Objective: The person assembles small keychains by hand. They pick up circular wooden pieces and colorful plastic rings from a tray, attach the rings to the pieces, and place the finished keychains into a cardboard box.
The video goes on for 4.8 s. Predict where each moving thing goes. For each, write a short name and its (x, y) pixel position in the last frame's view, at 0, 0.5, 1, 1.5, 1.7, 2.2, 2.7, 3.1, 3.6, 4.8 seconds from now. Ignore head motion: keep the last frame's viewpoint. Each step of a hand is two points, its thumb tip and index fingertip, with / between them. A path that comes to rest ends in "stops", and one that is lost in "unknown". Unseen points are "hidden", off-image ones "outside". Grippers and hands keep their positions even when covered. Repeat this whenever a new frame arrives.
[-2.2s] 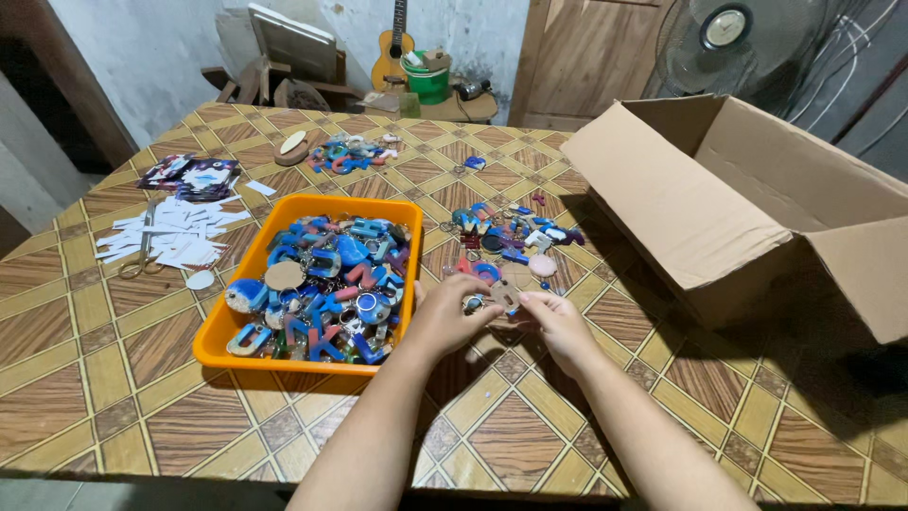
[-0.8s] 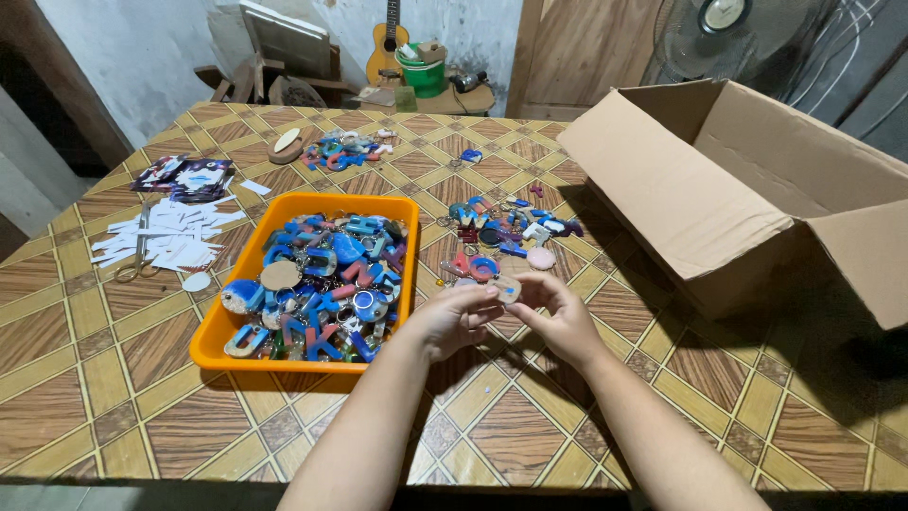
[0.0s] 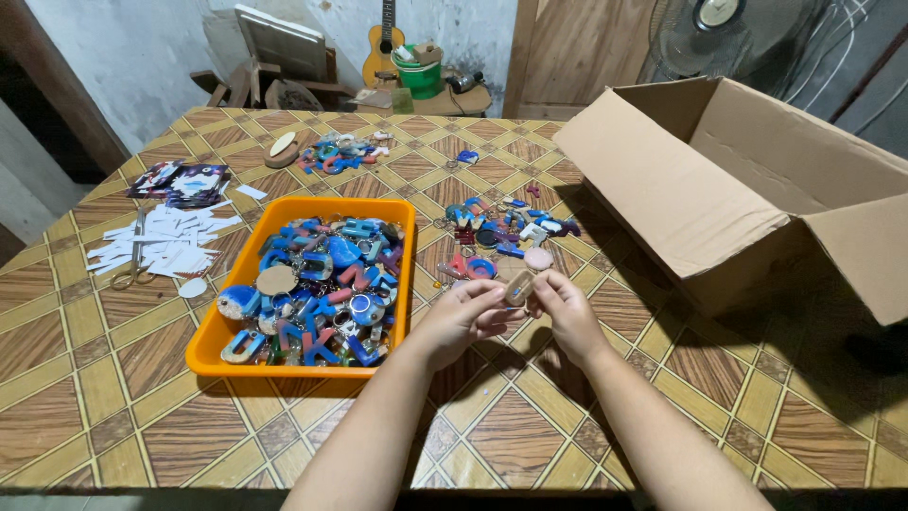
translucent beige oval letter keychain: (519, 288) (523, 292) (503, 290) (514, 291) (512, 294) (500, 289) (504, 301) (514, 297) (519, 311) (514, 311)
left hand: (509, 290)/(515, 288) (512, 300)/(504, 274) (514, 308)/(498, 274) (516, 314)/(504, 279) (508, 296)/(501, 278) (495, 287)/(491, 277) (500, 299)/(507, 287) (505, 302)/(513, 274) (510, 319)/(521, 279) (506, 316)/(517, 280)
right hand: (538, 281)/(530, 295) (533, 278)/(521, 287) (520, 300)/(513, 271) (524, 292)/(524, 278) (521, 297)/(521, 281) (516, 307)/(511, 279) (513, 311)/(506, 301) (527, 302)/(519, 296) (539, 316)/(527, 321) (532, 313)/(528, 308)

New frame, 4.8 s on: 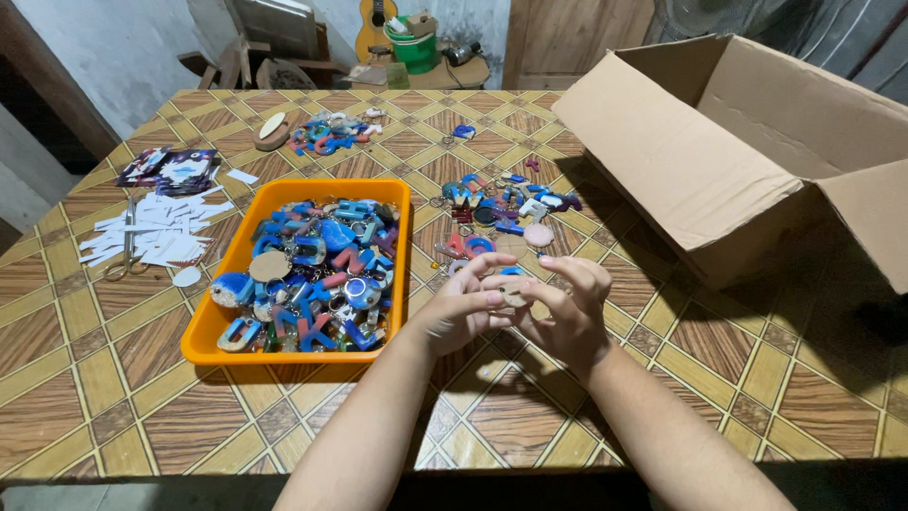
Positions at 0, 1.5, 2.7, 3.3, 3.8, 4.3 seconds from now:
translucent beige oval letter keychain: (509, 292) (516, 280) (510, 267) (513, 267) (520, 264) (522, 265)
left hand: (501, 298)/(513, 260) (499, 282)/(519, 257) (522, 293)/(492, 237) (524, 294)/(493, 240) (526, 295)/(497, 240) (528, 297)/(499, 245)

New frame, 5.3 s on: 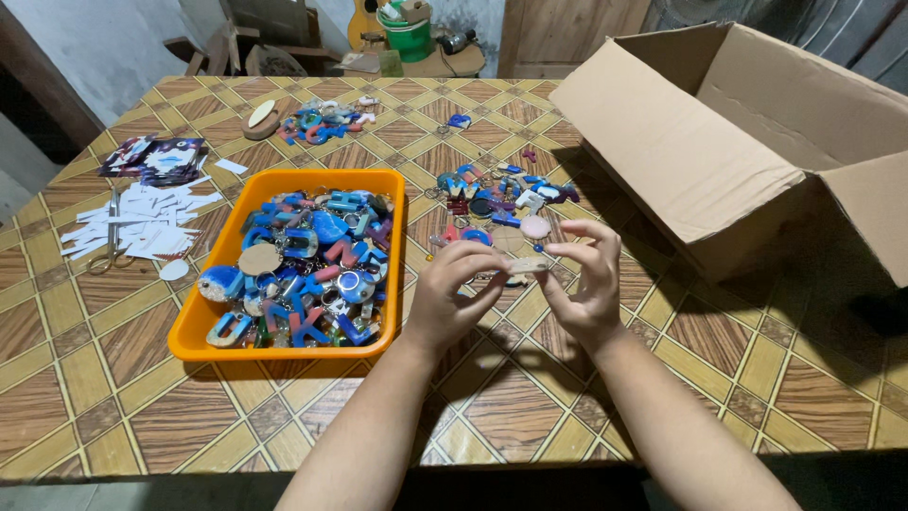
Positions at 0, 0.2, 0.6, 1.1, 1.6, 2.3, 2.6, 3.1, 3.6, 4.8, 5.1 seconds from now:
translucent beige oval letter keychain: (526, 264) (521, 265) (529, 270) (526, 277) (652, 189) hidden hidden hidden hidden hidden hidden
blue and pink bar-shaped letter keychain: (442, 245) (442, 245) (442, 245) (442, 245) (428, 255) (472, 245) (466, 246) (486, 276) (492, 271) hidden hidden
left hand: (508, 271)/(511, 267) (502, 268)/(510, 261) (489, 262)/(483, 225) (479, 303)/(467, 265) (476, 305)/(468, 259) (459, 237)/(466, 223) (449, 227)/(464, 220) (488, 248)/(498, 241) (464, 233)/(487, 242) (453, 251)/(454, 243) (475, 261)/(478, 269)
right hand: (537, 269)/(549, 251) (538, 272)/(544, 269) (539, 287)/(540, 290) (538, 288)/(540, 296) (673, 197)/(677, 199) (753, 157)/(772, 151) (510, 251)/(520, 230) (478, 297)/(503, 259) (483, 293)/(504, 256) (536, 259)/(534, 232) (500, 290)/(500, 252)

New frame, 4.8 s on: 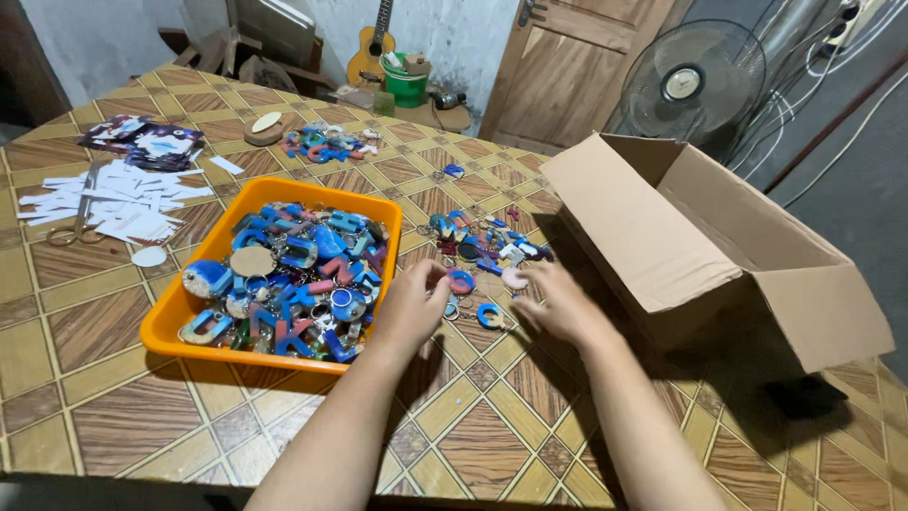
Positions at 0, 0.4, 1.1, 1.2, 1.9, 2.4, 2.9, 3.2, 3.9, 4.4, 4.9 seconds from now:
blue and gold letter Q keychain: (490, 315) (488, 309) (476, 298) (478, 299) (474, 296) (474, 290) (478, 293) (479, 294) (478, 298) (478, 294) (485, 293)
left hand: (448, 284)/(448, 277) (465, 297)/(464, 306) (460, 280)/(462, 269) (461, 280)/(463, 269) (464, 277)/(460, 268) (464, 275)/(458, 267) (467, 275)/(463, 268) (468, 274)/(463, 266) (468, 276)/(464, 267) (476, 277)/(468, 262) (473, 293)/(473, 263)
right hand: (515, 305)/(516, 281) (480, 328)/(486, 294) (467, 327)/(478, 289) (475, 323)/(476, 293) (477, 316)/(466, 305) (484, 313)/(481, 303) (485, 316)/(482, 310) (485, 317)/(481, 314) (481, 317)/(476, 305) (483, 317)/(476, 315) (489, 317)/(483, 316)

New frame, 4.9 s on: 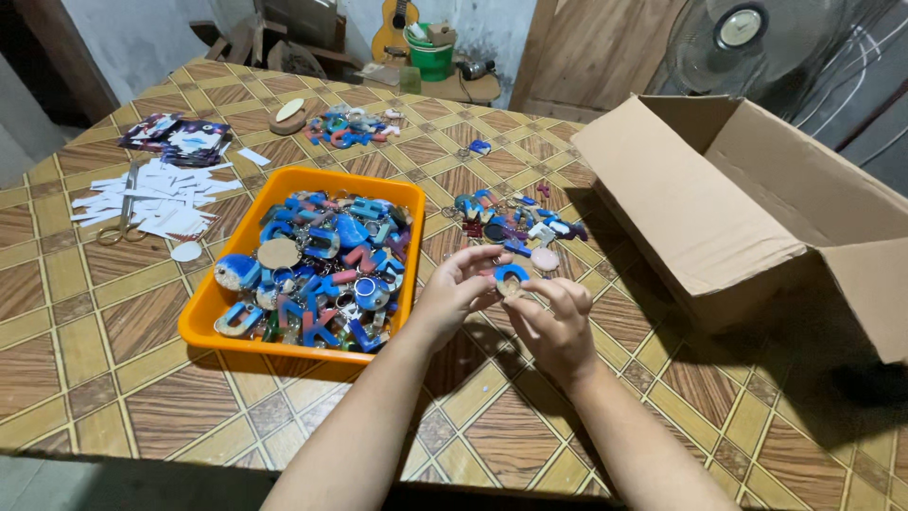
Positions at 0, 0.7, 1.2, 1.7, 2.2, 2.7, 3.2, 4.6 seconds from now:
left hand: (498, 280)/(499, 248) (494, 280)/(495, 244) (502, 273)/(494, 250) (495, 263)/(484, 248) (506, 272)/(496, 253) (512, 276)/(510, 255) (502, 279)/(499, 243) (522, 302)/(514, 243)
right hand: (515, 304)/(508, 305) (521, 304)/(513, 304) (526, 290)/(526, 270) (516, 300)/(524, 286) (540, 290)/(541, 286) (523, 300)/(536, 290) (519, 298)/(534, 289) (521, 298)/(546, 257)

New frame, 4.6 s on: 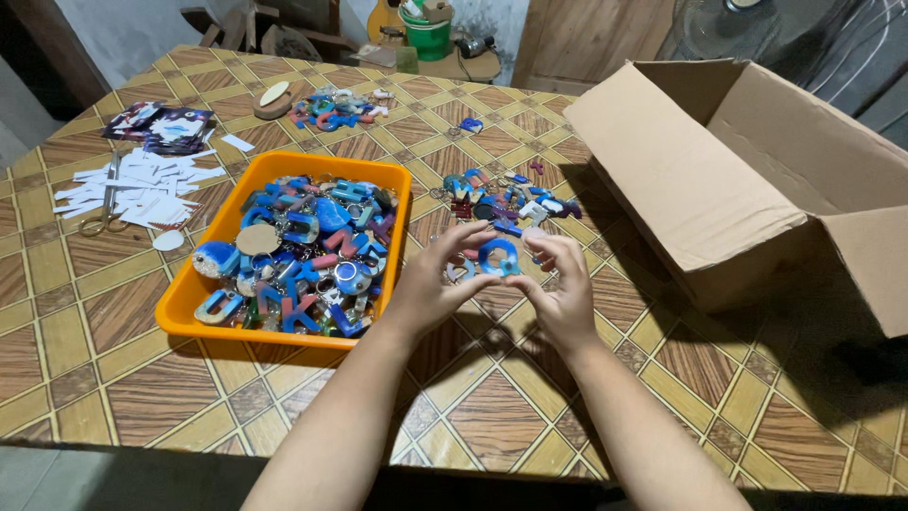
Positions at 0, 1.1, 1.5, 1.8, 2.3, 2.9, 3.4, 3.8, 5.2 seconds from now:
blue and gold letter Q keychain: (498, 257) (307, 271) stops
translucent pale blue curved letter keychain: hidden (480, 292) (497, 292) (503, 281) (503, 270) (504, 275) (505, 258) (507, 255) (509, 266)
left hand: (501, 283)/(491, 222) (425, 228)/(419, 214) (486, 290)/(484, 269) (490, 302)/(491, 266) (484, 290)/(489, 228) (493, 297)/(496, 231) (491, 274)/(486, 233) (490, 263)/(483, 233) (507, 293)/(498, 245)
right hand: (502, 279)/(527, 236) (477, 303)/(473, 284) (510, 274)/(499, 289) (518, 265)/(503, 278) (521, 260)/(509, 266) (522, 264)/(509, 265) (526, 263)/(512, 258) (519, 270)/(507, 278) (498, 282)/(506, 232)

